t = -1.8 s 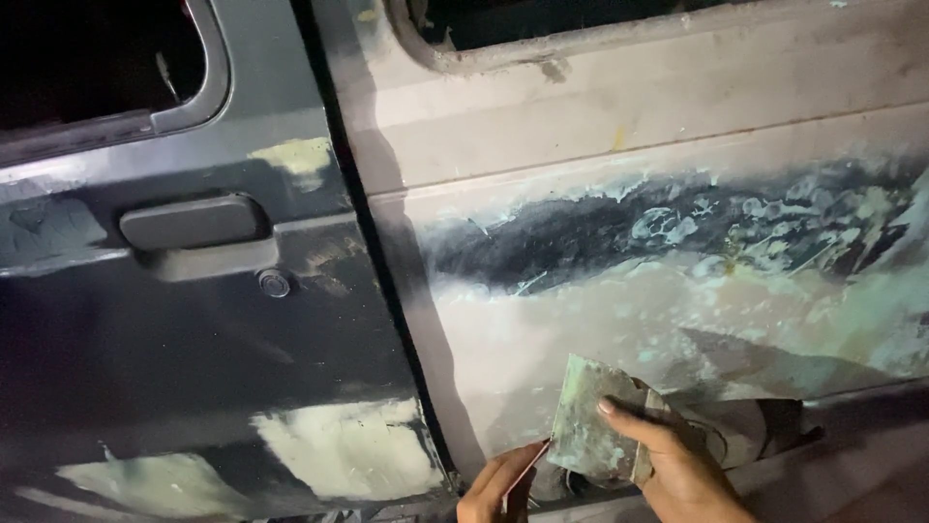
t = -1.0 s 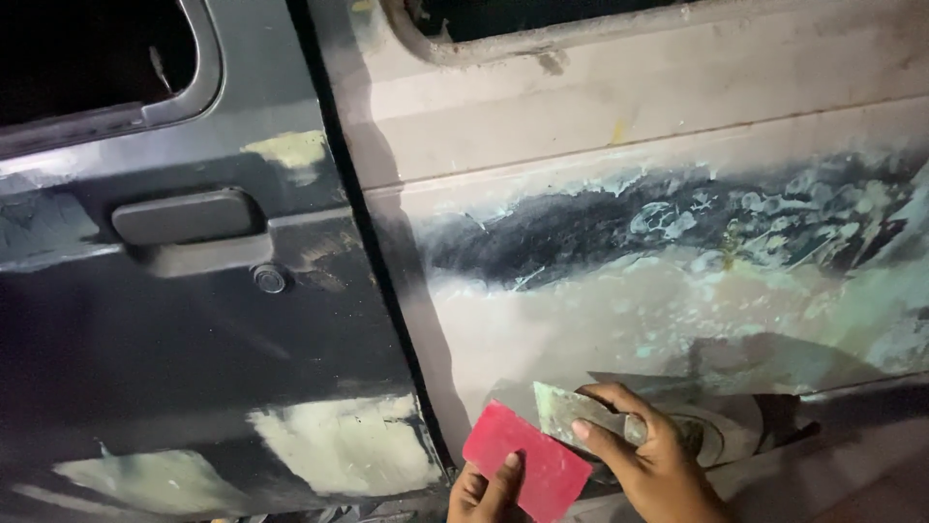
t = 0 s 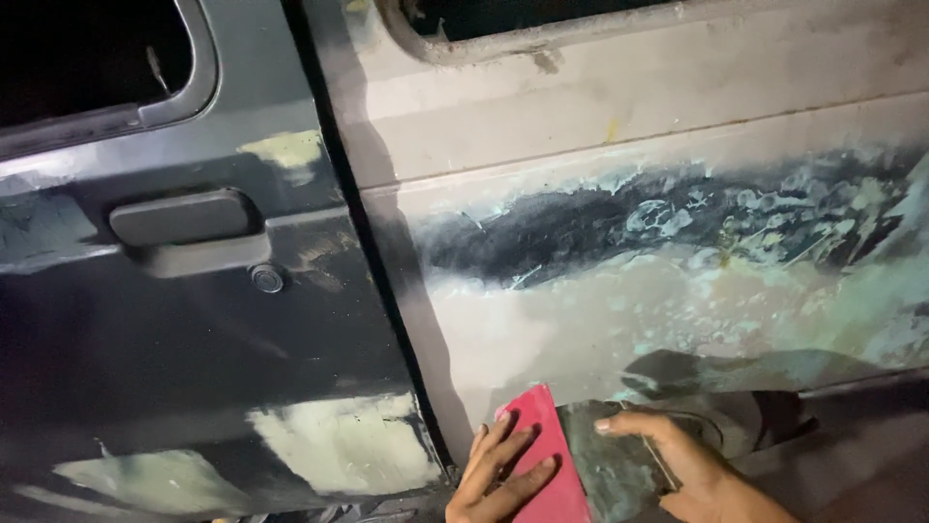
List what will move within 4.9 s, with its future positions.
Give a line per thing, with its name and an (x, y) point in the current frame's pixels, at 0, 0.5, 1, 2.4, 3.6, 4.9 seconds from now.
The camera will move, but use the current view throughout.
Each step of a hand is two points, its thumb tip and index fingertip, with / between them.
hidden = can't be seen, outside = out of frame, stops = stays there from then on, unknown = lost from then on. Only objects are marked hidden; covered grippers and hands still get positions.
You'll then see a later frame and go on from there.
red plastic spreader: (540, 458) (523, 482) (502, 447) (529, 458) (518, 482) (517, 478)
putty-stained metal scraper: (615, 459) (539, 463) (598, 478) (576, 458) (554, 328) (564, 357)
left hand: (565, 522)/(565, 456) (510, 473)/(516, 457) (501, 457)/(511, 434) (513, 473)/(542, 451) (506, 490)/(513, 508) (499, 507)/(537, 452)
right hand: (594, 425)/(597, 432) (591, 471)/(541, 464) (601, 474)/(600, 423) (576, 425)/(587, 416) (573, 362)/(520, 333) (586, 403)/(531, 365)

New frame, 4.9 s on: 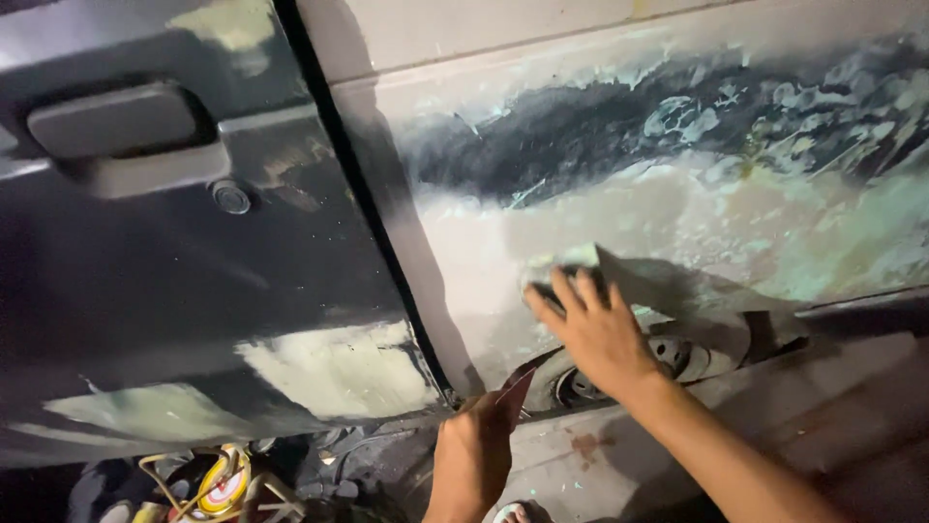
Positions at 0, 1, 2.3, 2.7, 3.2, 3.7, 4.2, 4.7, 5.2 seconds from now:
red plastic spreader: (514, 395) (512, 398) (512, 402) (500, 399) (535, 376) (521, 372) (472, 358) stops
putty-stained metal scraper: (562, 278) (560, 268) (547, 313) (569, 327) (589, 382) (584, 379) (568, 343) (568, 329) (559, 332)
left hand: (496, 422)/(534, 370) (509, 394)/(510, 412) (511, 407)/(513, 396) (496, 402)/(500, 387) (522, 406)/(550, 385) (490, 388)/(536, 383) (461, 368)/(457, 353) (478, 373)/(446, 349) (486, 376)/(457, 340)
right hand: (583, 322)/(528, 287) (587, 315)/(525, 275) (584, 340)/(524, 329) (593, 335)/(571, 308) (572, 342)/(565, 363) (568, 330)/(559, 356) (569, 318)/(572, 325) (579, 317)/(594, 328) (574, 324)/(584, 321)

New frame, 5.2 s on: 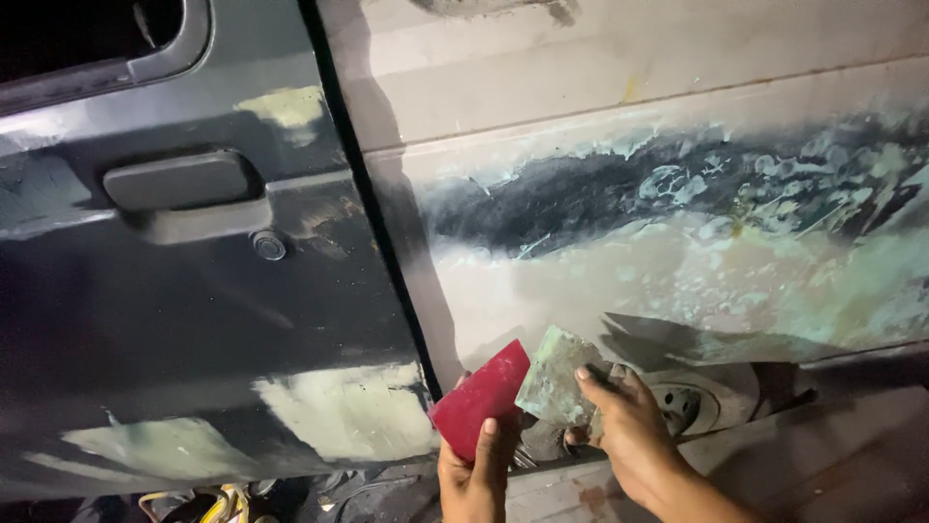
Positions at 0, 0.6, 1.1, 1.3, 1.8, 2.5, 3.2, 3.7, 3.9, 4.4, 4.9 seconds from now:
red plastic spreader: (482, 401) (502, 412) (541, 442) (515, 430) (513, 413) (543, 446) (548, 466) (523, 417) (536, 426) (552, 450) (548, 445)
putty-stained metal scraper: (563, 379) (572, 375) (561, 378) (563, 365) (591, 366) (566, 382) (528, 401) (603, 353) (597, 362) (564, 384) (563, 380)
left hand: (492, 421)/(464, 384) (511, 426)/(499, 391) (550, 449)/(548, 421) (523, 438)/(507, 405) (521, 430)/(523, 406) (547, 444)/(549, 419) (567, 470)/(576, 460) (526, 434)/(528, 419) (542, 435)/(547, 414) (561, 449)/(567, 430) (555, 444)/(554, 415)
right hand: (578, 371)/(587, 369) (587, 362)/(595, 368) (573, 361)/(582, 372) (577, 355)/(590, 353) (600, 353)/(608, 333) (575, 368)/(585, 362) (541, 389)/(553, 384) (615, 340)/(633, 326) (608, 349)/(628, 331) (578, 370)/(589, 359) (577, 368)/(594, 357)

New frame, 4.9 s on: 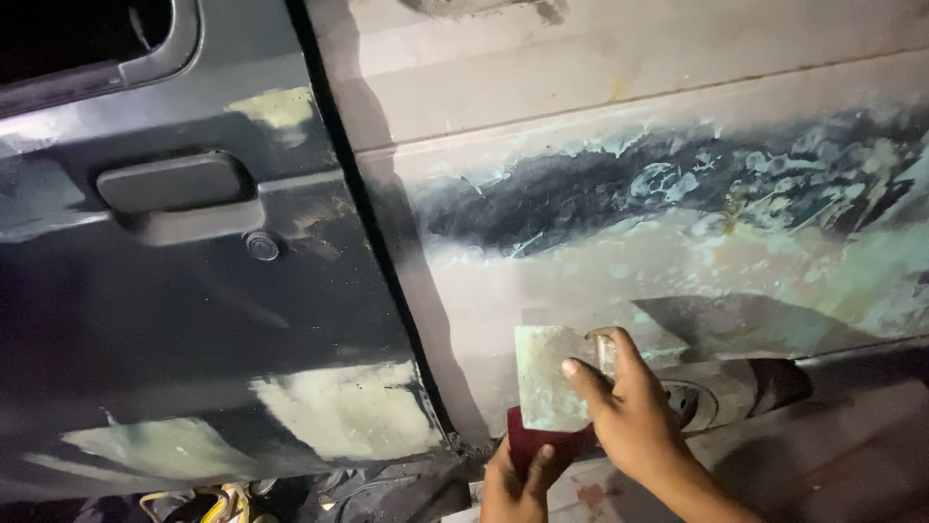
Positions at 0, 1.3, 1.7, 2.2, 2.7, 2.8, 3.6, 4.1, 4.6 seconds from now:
red plastic spreader: (543, 442) (546, 441) (493, 402) (475, 395) (487, 397) (488, 397) (501, 414) (489, 421) (501, 421)
putty-stained metal scraper: (557, 378) (562, 375) (590, 365) (567, 384) (568, 384) (566, 384) (561, 394) (540, 409) (588, 362)
left hand: (550, 441)/(550, 412) (554, 444)/(548, 422) (498, 423)/(497, 402) (471, 421)/(470, 393) (483, 424)/(491, 398) (486, 427)/(492, 401) (508, 422)/(512, 394) (501, 422)/(509, 400) (487, 425)/(480, 417)
right hand: (571, 366)/(588, 354) (576, 360)/(589, 355) (599, 352)/(629, 324) (575, 370)/(592, 348) (575, 369)/(601, 341) (574, 368)/(591, 346) (566, 380)/(576, 367) (547, 395)/(549, 380) (598, 348)/(604, 331)

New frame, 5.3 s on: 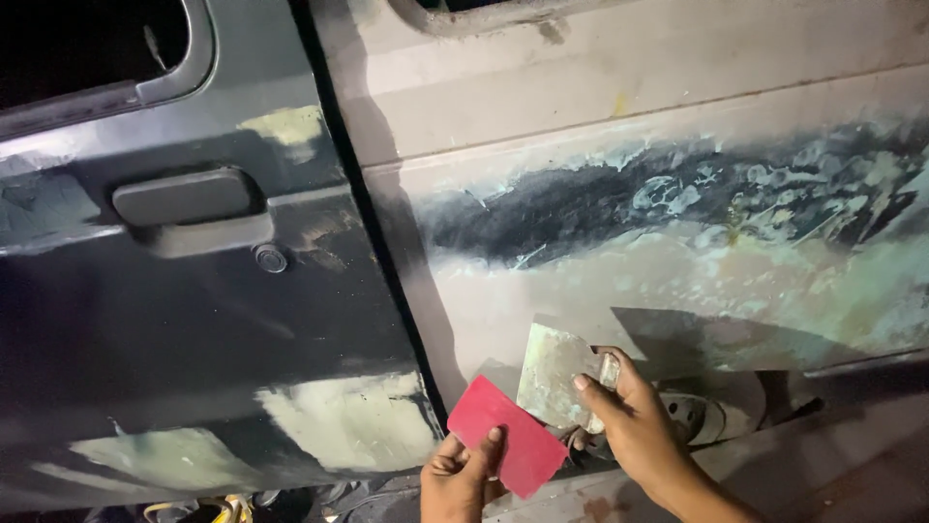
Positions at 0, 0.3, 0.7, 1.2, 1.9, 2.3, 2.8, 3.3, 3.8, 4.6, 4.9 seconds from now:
red plastic spreader: (507, 437) (508, 438) (508, 438) (489, 424) (523, 437) (506, 447) (503, 427) (525, 442) (520, 443) (516, 442) (507, 433)
putty-stained metal scraper: (563, 378) (560, 382) (552, 396) (560, 416) (589, 402) (522, 433) (555, 415) (606, 391) (574, 388) (569, 419) (587, 391)
left hand: (495, 428)/(496, 423) (500, 428)/(497, 430) (496, 430)/(494, 439) (476, 425)/(445, 477) (521, 449)/(537, 439) (491, 441)/(497, 425) (497, 447)/(495, 421) (521, 450)/(519, 439) (501, 430)/(510, 416) (498, 425)/(513, 421) (488, 426)/(497, 412)
right hand: (580, 379)/(579, 360) (573, 385)/(573, 368) (567, 395)/(563, 379) (576, 415)/(569, 385) (611, 377)/(606, 386) (568, 439)/(525, 435) (582, 409)/(580, 422) (625, 376)/(625, 375) (593, 390)/(590, 373) (568, 426)/(554, 407) (600, 396)/(600, 367)

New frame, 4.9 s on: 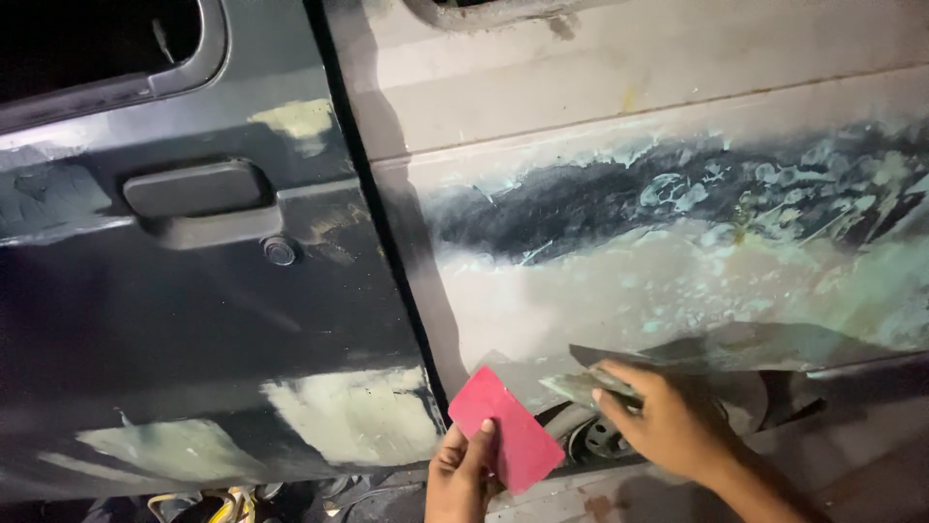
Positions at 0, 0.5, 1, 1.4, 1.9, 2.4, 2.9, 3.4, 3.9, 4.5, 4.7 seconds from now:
red plastic spreader: (505, 430) (535, 454) (535, 452) (501, 432) (509, 446) (510, 434) (511, 446) (512, 441) (503, 444) (506, 438) (514, 434)
putty-stained metal scraper: (586, 389) (634, 350) (633, 348) (617, 349) (583, 260) (558, 409) (587, 254) (575, 372) (610, 242) (582, 326) (604, 380)
left hand: (487, 423)/(496, 409) (525, 438)/(528, 440) (525, 436)/(527, 446) (485, 424)/(487, 408) (498, 438)/(500, 425) (498, 432)/(502, 424) (498, 441)/(502, 430) (498, 439)/(502, 426) (489, 442)/(499, 439) (494, 437)/(501, 429) (502, 433)/(508, 420)
right hand: (599, 394)/(600, 365) (645, 354)/(666, 323) (644, 353)/(651, 341) (632, 365)/(629, 349) (608, 309)/(551, 275) (593, 423)/(562, 415) (632, 322)/(555, 258) (595, 407)/(546, 369) (649, 267)/(614, 236) (621, 378)/(562, 343) (622, 417)/(576, 381)

